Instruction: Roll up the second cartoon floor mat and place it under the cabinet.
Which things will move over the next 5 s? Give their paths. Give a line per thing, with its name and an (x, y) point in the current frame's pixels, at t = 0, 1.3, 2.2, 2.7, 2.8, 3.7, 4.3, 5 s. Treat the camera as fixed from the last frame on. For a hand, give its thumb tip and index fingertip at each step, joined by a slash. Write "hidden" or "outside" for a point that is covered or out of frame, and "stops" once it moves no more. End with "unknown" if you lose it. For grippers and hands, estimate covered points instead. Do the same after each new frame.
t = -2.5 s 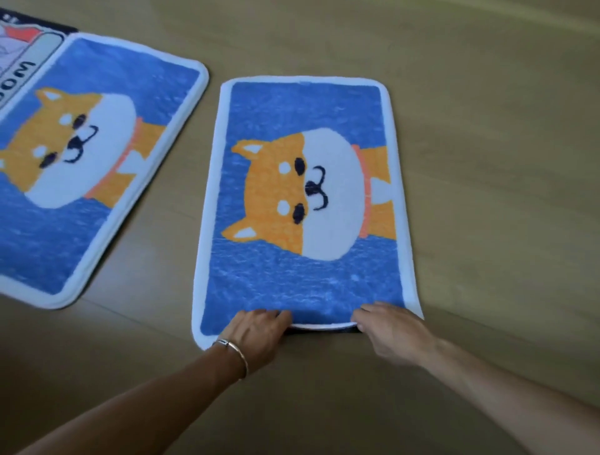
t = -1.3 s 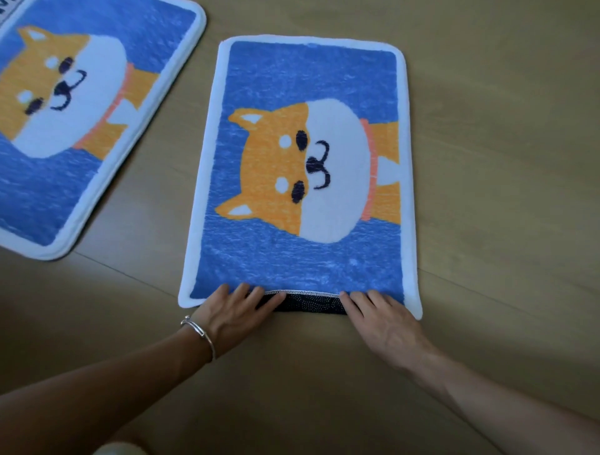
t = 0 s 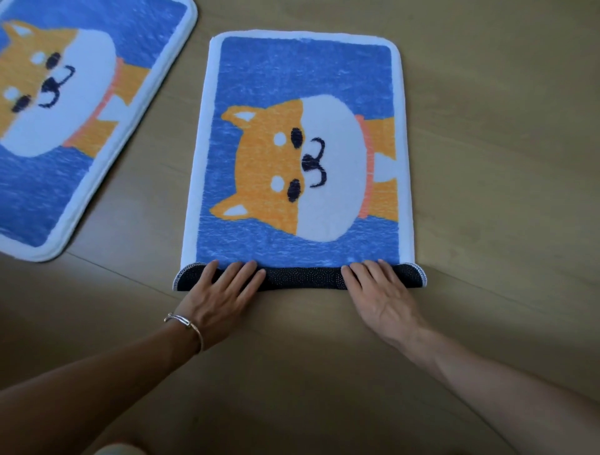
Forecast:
blue shiba dog floor mat: (302, 164) (303, 170) (303, 166) (300, 179) (299, 180) (298, 183) (298, 185) (296, 194)
left hand: (239, 290)/(254, 265) (252, 280)/(274, 253) (273, 263)/(274, 241) (292, 288)/(295, 263) (292, 303)/(297, 268) (289, 273)/(291, 252) (291, 276)/(296, 254) (286, 276)/(288, 251)
right hand: (365, 284)/(353, 271) (358, 286)/(346, 259) (354, 270)/(335, 247) (332, 276)/(322, 262) (328, 273)/(322, 257) (330, 269)/(320, 251) (348, 286)/(329, 264) (334, 269)/(318, 243)

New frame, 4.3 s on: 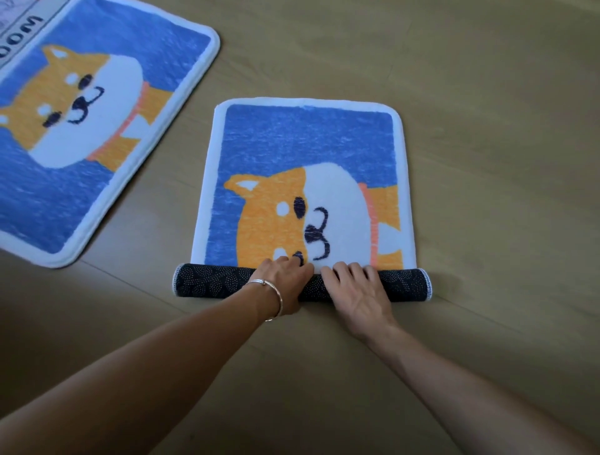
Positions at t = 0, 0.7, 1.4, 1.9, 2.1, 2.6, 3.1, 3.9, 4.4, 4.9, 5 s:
blue shiba dog floor mat: (306, 206) (304, 214) (301, 228) (308, 237) (307, 241) (313, 242) (310, 248) (311, 250) (312, 262) (314, 268) (315, 270)
left hand: (295, 294)/(301, 272) (290, 294)/(293, 269) (290, 313)/(300, 266) (290, 308)/(296, 271) (296, 312)/(300, 278) (294, 307)/(310, 261) (300, 308)/(316, 253) (300, 293)/(309, 243) (303, 298)/(312, 244) (306, 294)/(311, 235) (307, 293)/(305, 243)
right hand: (351, 308)/(333, 284) (338, 290)/(322, 263) (337, 295)/(328, 272) (333, 302)/(323, 278) (338, 306)/(323, 283) (327, 303)/(321, 273) (331, 292)/(325, 263) (335, 287)/(328, 254) (339, 300)/(330, 264) (334, 288)/(333, 257) (331, 293)/(330, 253)

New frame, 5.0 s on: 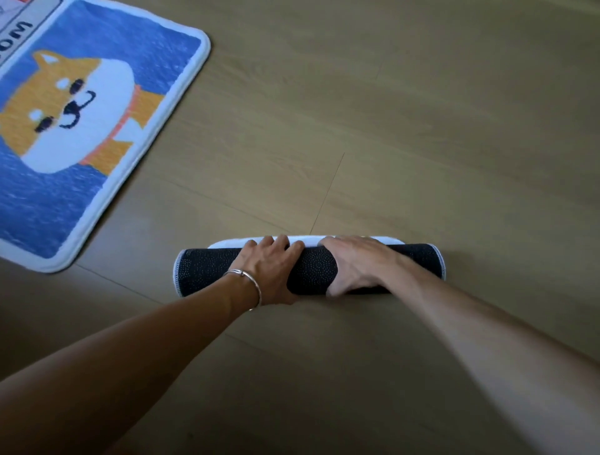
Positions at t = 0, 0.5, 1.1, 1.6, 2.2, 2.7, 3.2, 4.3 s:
blue shiba dog floor mat: (309, 268) (310, 271) (311, 282) (310, 238) (307, 253) (367, 325) hidden hidden
left hand: (302, 291)/(298, 242) (304, 304)/(307, 234) (295, 317)/(297, 255) (300, 264)/(296, 199) (288, 278)/(285, 231) (338, 372)/(348, 258) unknown
right hand: (325, 290)/(324, 251) (321, 295)/(324, 247) (329, 320)/(328, 253) (329, 265)/(332, 207) (327, 275)/(333, 225) (412, 404)/(424, 288) unknown

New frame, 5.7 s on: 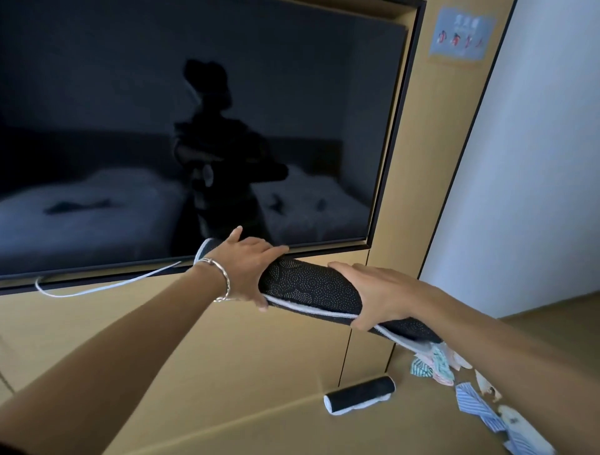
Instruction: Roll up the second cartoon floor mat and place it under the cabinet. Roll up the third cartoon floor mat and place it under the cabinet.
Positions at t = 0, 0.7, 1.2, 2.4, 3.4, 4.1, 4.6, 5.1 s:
blue shiba dog floor mat: (319, 291) (340, 280) (355, 300) (298, 422) (295, 407) (314, 381) stops
left hand: (271, 304)/(289, 240) (313, 299)/(312, 265) (338, 316)/(327, 297) (283, 438)/(279, 419) (284, 423)/(279, 403) (325, 326)/(322, 326) (325, 251)/(322, 253) (299, 256)/(298, 258)
right hand: (353, 326)/(326, 264) (376, 298)/(356, 258) (377, 310)/(359, 286) (318, 427)/(307, 409) (309, 418)/(304, 398) (340, 321)/(339, 328) (345, 248)/(334, 250) (321, 250)/(305, 252)

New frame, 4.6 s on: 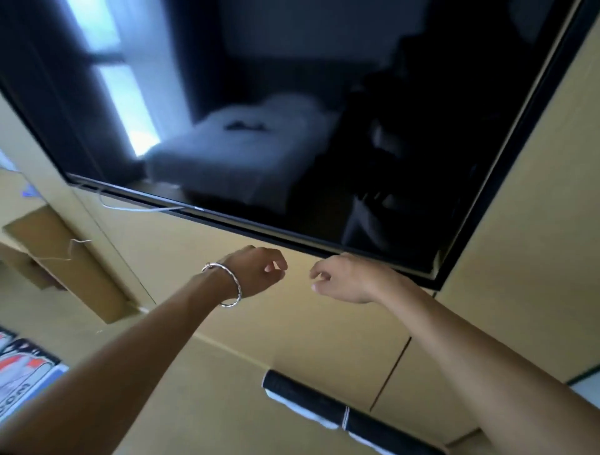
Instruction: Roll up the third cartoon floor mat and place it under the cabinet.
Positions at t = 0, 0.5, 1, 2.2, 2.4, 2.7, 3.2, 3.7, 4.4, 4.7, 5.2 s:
blue shiba dog floor mat: (52, 378) (52, 378) (52, 378) (52, 378) (52, 378) (52, 378) (52, 378) (52, 378) (12, 451) (32, 440) (62, 420)
left hand: (283, 269)/(286, 268) (178, 267)/(190, 267) outside outside outside outside outside outside outside outside outside
right hand: (312, 280)/(306, 272) (211, 274)/(206, 263) outside outside outside outside outside outside outside outside outside/(88, 450)

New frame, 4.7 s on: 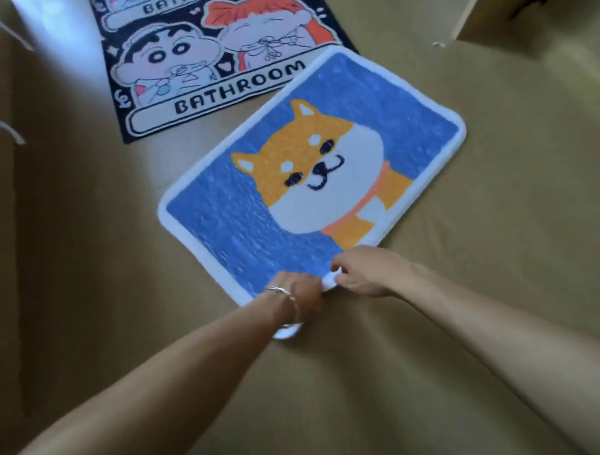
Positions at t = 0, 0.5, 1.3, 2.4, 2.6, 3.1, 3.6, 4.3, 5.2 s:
blue shiba dog floor mat: (317, 178) (366, 182) (368, 195) (363, 201) (361, 198) (361, 200) (361, 198) (361, 198) (359, 206)
left hand: (320, 290)/(319, 284) (324, 324)/(331, 289) (321, 297)/(327, 287) (317, 290)/(317, 281) (305, 295)/(321, 287) (308, 308)/(322, 277) (322, 292)/(326, 269) (324, 281)/(330, 269) (349, 297)/(350, 276)
right hand: (336, 271)/(330, 266) (388, 305)/(398, 283) (404, 314)/(404, 305) (413, 310)/(410, 307) (415, 311)/(416, 306) (431, 341)/(414, 300) (436, 306)/(408, 285) (419, 305)/(413, 281) (395, 310)/(386, 278)

